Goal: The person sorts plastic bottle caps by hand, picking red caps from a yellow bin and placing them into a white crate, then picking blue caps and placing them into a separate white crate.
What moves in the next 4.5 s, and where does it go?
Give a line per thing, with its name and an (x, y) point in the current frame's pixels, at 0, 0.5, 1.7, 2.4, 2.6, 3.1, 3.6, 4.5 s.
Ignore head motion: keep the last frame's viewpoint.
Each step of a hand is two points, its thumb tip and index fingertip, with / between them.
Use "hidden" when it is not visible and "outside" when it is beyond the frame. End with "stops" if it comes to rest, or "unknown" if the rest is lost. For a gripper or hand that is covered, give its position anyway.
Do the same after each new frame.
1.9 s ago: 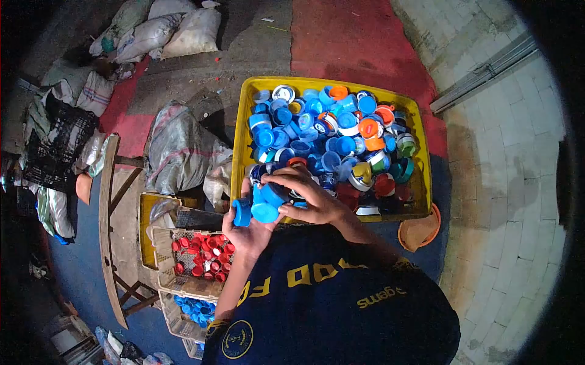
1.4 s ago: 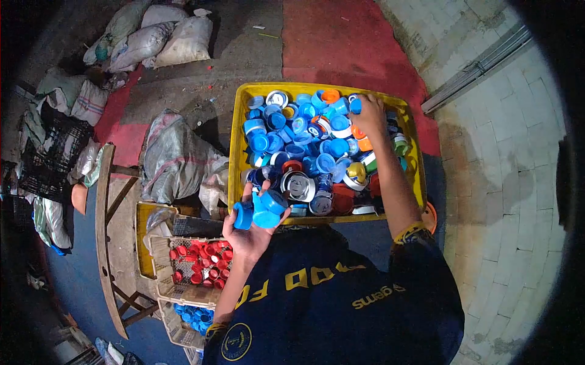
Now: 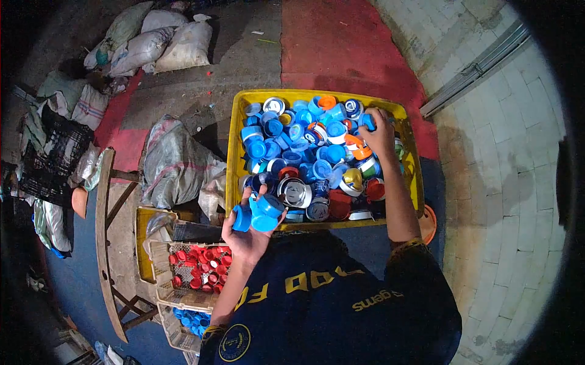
handful of blue bottle caps: (259, 214) (260, 217) (265, 249) (232, 350) (229, 361) (197, 358) hidden hidden
blue bottle cap: (367, 121) (371, 121) (281, 249) (234, 364) outside outside hidden hidden
left hand: (231, 211)/(249, 187) (232, 216)/(248, 192) (244, 256)/(251, 232) (227, 357)/(224, 346) outside/(222, 360) outside/(200, 354) outside/(211, 357) (216, 329)/(219, 326)
right hand: (362, 126)/(368, 112) (368, 120)/(374, 114) (286, 228)/(271, 223) (227, 340)/(219, 338) (220, 352)/(217, 352) (188, 348)/(191, 344) (204, 334)/(208, 331) (277, 313)/(275, 309)

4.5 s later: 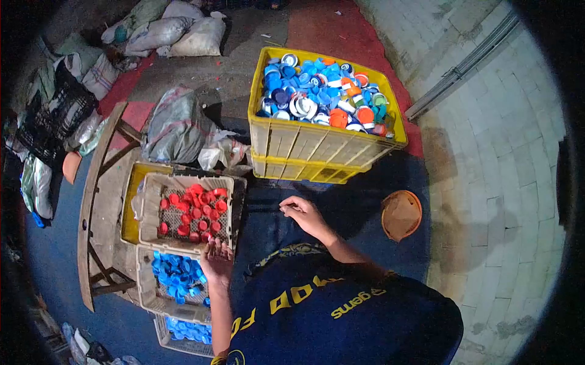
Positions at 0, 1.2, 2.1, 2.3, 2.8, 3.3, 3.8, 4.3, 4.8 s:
light blue bottle cap: hidden (343, 60) (279, 99) (273, 97) (269, 93) (267, 97) (262, 100) (267, 93) (272, 97)
deep blue bottle cap: hidden hidden (319, 61) (318, 57) (280, 100) (275, 111) (273, 113) (276, 106) (281, 110)
wide blue bottle cap: hidden hidden hidden hidden hidden hidden (312, 69) (303, 75) (294, 94)
left hand: (206, 245)/(211, 240) (292, 98)/(303, 96) (263, 89)/(281, 88) (255, 90)/(276, 87) (252, 89)/(277, 82) (251, 94)/(271, 86) (245, 98)/(266, 89) (251, 91)/(271, 82) (256, 93)/(275, 86)
right hand: (283, 207)/(281, 206) (338, 64)/(346, 54) (318, 63)/(321, 61) (317, 62)/(319, 61) (295, 104)/(292, 98) (308, 63)/(311, 60) (315, 68)/(315, 63) (308, 72)/(301, 68) (299, 86)/(296, 79)

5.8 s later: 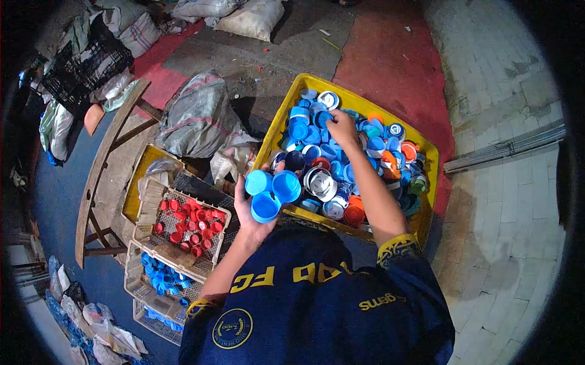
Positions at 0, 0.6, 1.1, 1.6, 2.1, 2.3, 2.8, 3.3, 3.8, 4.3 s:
light blue bottle cap: (258, 183) (263, 175) (258, 185) (229, 260) (197, 317) (183, 327) (155, 324) hidden hidden hidden
deep blue bottle cap: (265, 206) (272, 199) (276, 204) (250, 263) (210, 314) (192, 324) (159, 320) hidden hidden hidden
wide blue bottle cap: (286, 186) (287, 173) (285, 176) (244, 242) (197, 302) (181, 314) hidden hidden hidden hidden
darker blue bottle cap: (324, 120) (292, 181) hidden hidden hidden hidden hidden hidden hidden hidden
left hand: (239, 175)/(267, 165) (243, 168)/(273, 158) (236, 181)/(264, 168) (213, 264)/(226, 243) (190, 321)/(191, 304) (176, 332)/(176, 319) (149, 327)/(145, 315) (142, 324)/(152, 308) (159, 324)/(161, 318) (181, 308)/(186, 306)
right hand: (325, 120)/(328, 113) (294, 184)/(298, 168) (299, 185)/(290, 162) (250, 244)/(239, 225) (196, 306)/(188, 291) (179, 315)/(175, 302) (146, 310)/(149, 306) (134, 293)/(147, 287) (173, 288)/(177, 287) (226, 299)/(225, 296)

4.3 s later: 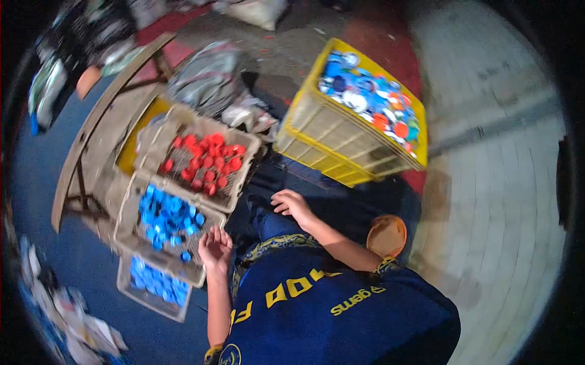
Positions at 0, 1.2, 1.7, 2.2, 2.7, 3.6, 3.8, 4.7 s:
tall blue bottle cap: hidden (341, 62) (341, 62) (337, 65) (364, 66) (364, 81) (357, 82) (338, 82)
left hand: (205, 233)/(212, 229) (353, 124)/(359, 125) (354, 109)/(356, 115) (349, 88)/(354, 95) (365, 76)/(358, 69) (353, 76)/(355, 80) (344, 76)/(351, 81) (330, 73)/(337, 76)
right hand: (278, 195)/(274, 197) (408, 118)/(406, 116) (366, 65)/(364, 62) (335, 69)/(339, 63) (363, 67)/(358, 65) (365, 88)/(367, 70) (360, 90)/(360, 74) (336, 61)/(336, 54)

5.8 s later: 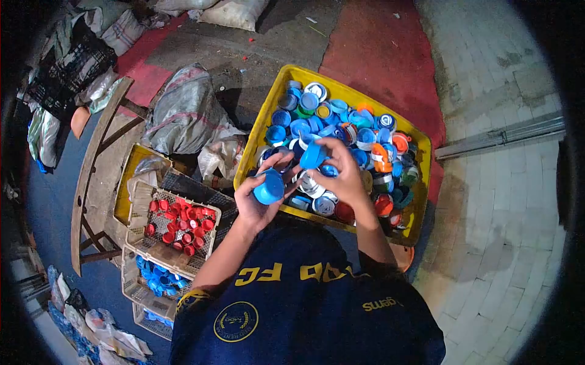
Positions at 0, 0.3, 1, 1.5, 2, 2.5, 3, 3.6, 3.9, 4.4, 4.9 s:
tall blue bottle cap: (269, 187) (296, 209) (292, 211) (303, 221) (297, 222) (294, 223) (300, 221) (289, 220) (257, 229) (221, 239) (213, 234)
blue flip-top cap: (313, 156) (312, 189) (318, 195) (329, 206) (325, 209) (319, 214) (322, 216) (299, 224) (269, 230) (231, 239) (222, 232)
shallow blue bottle cap: (255, 179) (255, 179) (255, 179) (255, 179) (255, 179) (255, 179) (255, 179) (255, 179) (255, 179) (261, 189) (268, 202)
left hand: (261, 178)/(283, 153) (296, 202)/(312, 175) (283, 200)/(306, 171) (301, 215)/(316, 191) (293, 213)/(310, 191) (294, 207)/(299, 196) (297, 206)/(306, 189) (281, 201)/(297, 191) (247, 212)/(262, 200) (207, 226)/(219, 211) (198, 222)/(212, 201)
right hand: (311, 172)/(317, 142) (315, 200)/(319, 178) (324, 205)/(330, 186) (334, 215)/(342, 200) (332, 216)/(334, 203) (331, 226)/(333, 207) (330, 236)/(342, 222) (300, 258)/(297, 253) (294, 231)/(292, 227) (258, 171)/(257, 168) (260, 197)/(261, 189)

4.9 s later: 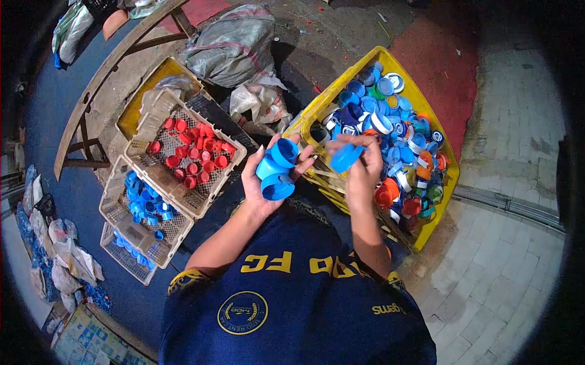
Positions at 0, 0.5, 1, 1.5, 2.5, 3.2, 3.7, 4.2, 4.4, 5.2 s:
tall blue bottle cap: (269, 168) (264, 192) (213, 257) (147, 261) hidden hidden hidden hidden hidden hidden
blue flip-top cap: (281, 170) (277, 192) (223, 254) (154, 262) hidden hidden hidden hidden hidden hidden
shallow blue bottle cap: (346, 157) (298, 180) (232, 234) (155, 244) hidden hidden hidden hidden hidden hidden
left hand: (260, 147)/(281, 132) (247, 177)/(264, 150) (193, 260)/(195, 232) (133, 268)/(135, 250) (130, 244)/(136, 238) (177, 220)/(185, 215) (296, 217)/(304, 219) (389, 207)/(388, 210) (392, 201)/(389, 202) (404, 206)/(403, 203)
right hand: (345, 149)/(348, 141) (321, 176)/(301, 156) (237, 227)/(220, 222) (147, 238)/(144, 237) (159, 226)/(161, 227) (258, 231)/(254, 227) (368, 241)/(368, 237) (418, 230)/(423, 227) (439, 202)/(444, 197) (451, 212)/(462, 208)

